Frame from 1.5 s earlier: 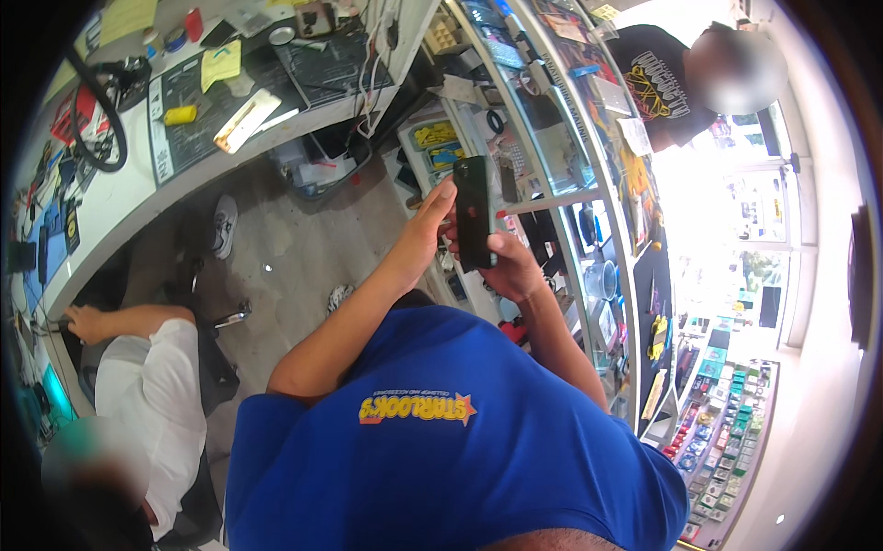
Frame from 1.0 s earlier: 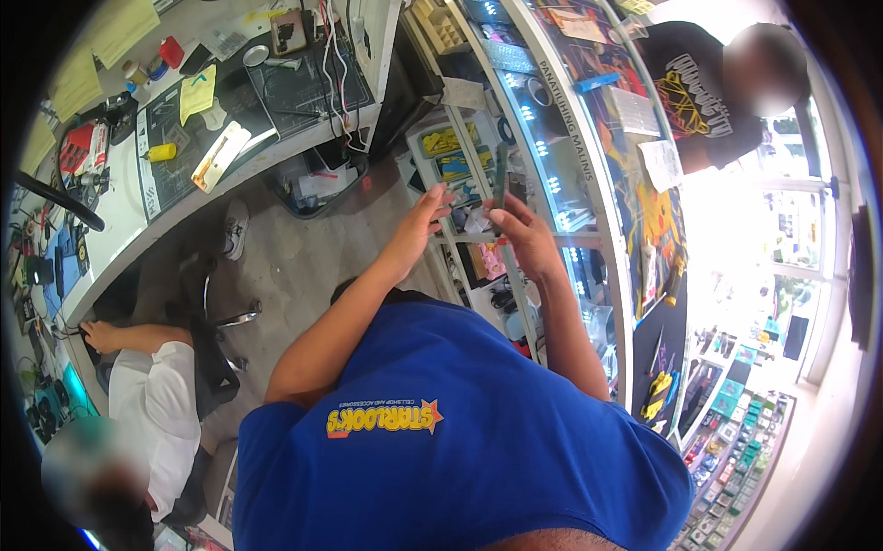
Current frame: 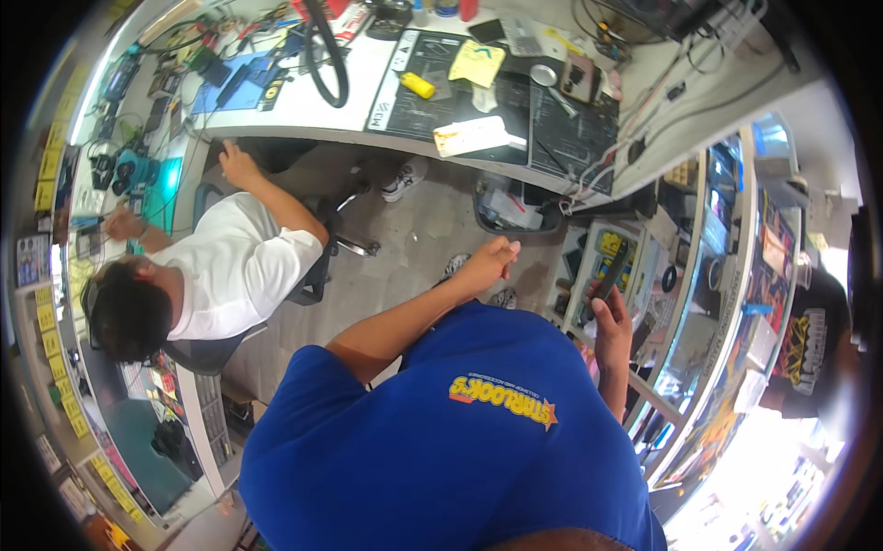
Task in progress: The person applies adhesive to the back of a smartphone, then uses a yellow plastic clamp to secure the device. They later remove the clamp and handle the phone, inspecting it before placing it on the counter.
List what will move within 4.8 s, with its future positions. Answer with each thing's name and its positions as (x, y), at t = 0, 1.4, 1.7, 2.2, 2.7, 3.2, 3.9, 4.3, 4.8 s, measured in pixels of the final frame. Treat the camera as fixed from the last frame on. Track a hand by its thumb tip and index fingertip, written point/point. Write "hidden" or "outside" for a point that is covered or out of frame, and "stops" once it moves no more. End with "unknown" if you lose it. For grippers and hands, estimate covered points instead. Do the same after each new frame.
dark green iPhone: (608, 280) (581, 364) (569, 396) (521, 514) (507, 530) (521, 509) (518, 524) outside outside
left hand: (518, 241)/(511, 263) (580, 290)/(572, 295) (589, 375)/(594, 365) (539, 509)/(553, 490) (521, 531)/(543, 517) (533, 508)/(558, 488) (554, 521)/(551, 518) outside outside
right hand: (596, 302)/(598, 282) (553, 377)/(575, 361) (537, 414)/(567, 395) (504, 532)/(513, 494) (502, 549)/(501, 512) (535, 523)/(517, 486) (491, 516)/(525, 528) outside outside

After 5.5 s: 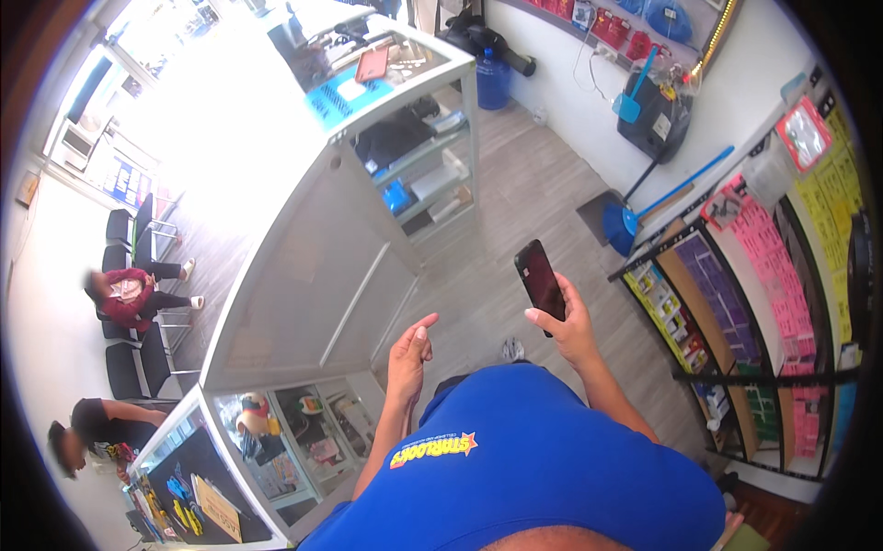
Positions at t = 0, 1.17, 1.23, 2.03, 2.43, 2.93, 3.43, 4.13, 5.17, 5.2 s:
dark green iPhone: (541, 285) (517, 22) (510, 19) (376, 54) hidden hidden hidden hidden hidden hidden
right hand: (533, 309)/(550, 273) (520, 24)/(520, 26) (511, 19)/(511, 21) (382, 55)/(380, 52) (337, 82)/(331, 82) (342, 81)/(338, 82) (377, 71)/(375, 72) (446, 110)/(444, 114) (517, 240)/(510, 239) (526, 253)/(519, 254)

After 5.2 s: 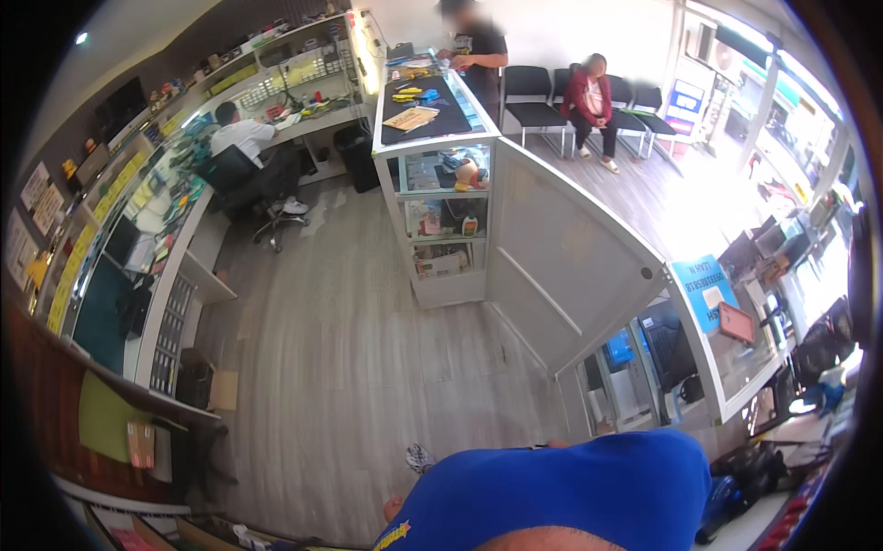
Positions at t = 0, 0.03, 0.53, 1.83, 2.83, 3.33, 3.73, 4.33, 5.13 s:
phone with yellow and blue clamps: (413, 95) (413, 95) (413, 95) (413, 95) (413, 95) (413, 95) (413, 95) (429, 95) (434, 100)
brown screen protector package: (411, 118) (411, 118) (411, 118) (411, 118) (411, 118) (411, 118) (425, 110) (422, 103) (420, 94)
left hand: (399, 492)/(394, 491) (388, 491)/(384, 490) (307, 404)/(306, 407) (292, 193)/(295, 199) (367, 134)/(368, 139) (388, 68)/(392, 70) (410, 84)/(425, 78) (413, 102)/(435, 91) (410, 68)/(414, 68)
right hand: (540, 455)/(545, 453) (524, 457)/(527, 453) (440, 373)/(449, 378) (380, 226)/(384, 230) (399, 197)/(400, 202) (372, 194)/(377, 199) (416, 112)/(425, 109) (415, 105)/(421, 103) (416, 95)/(418, 99)

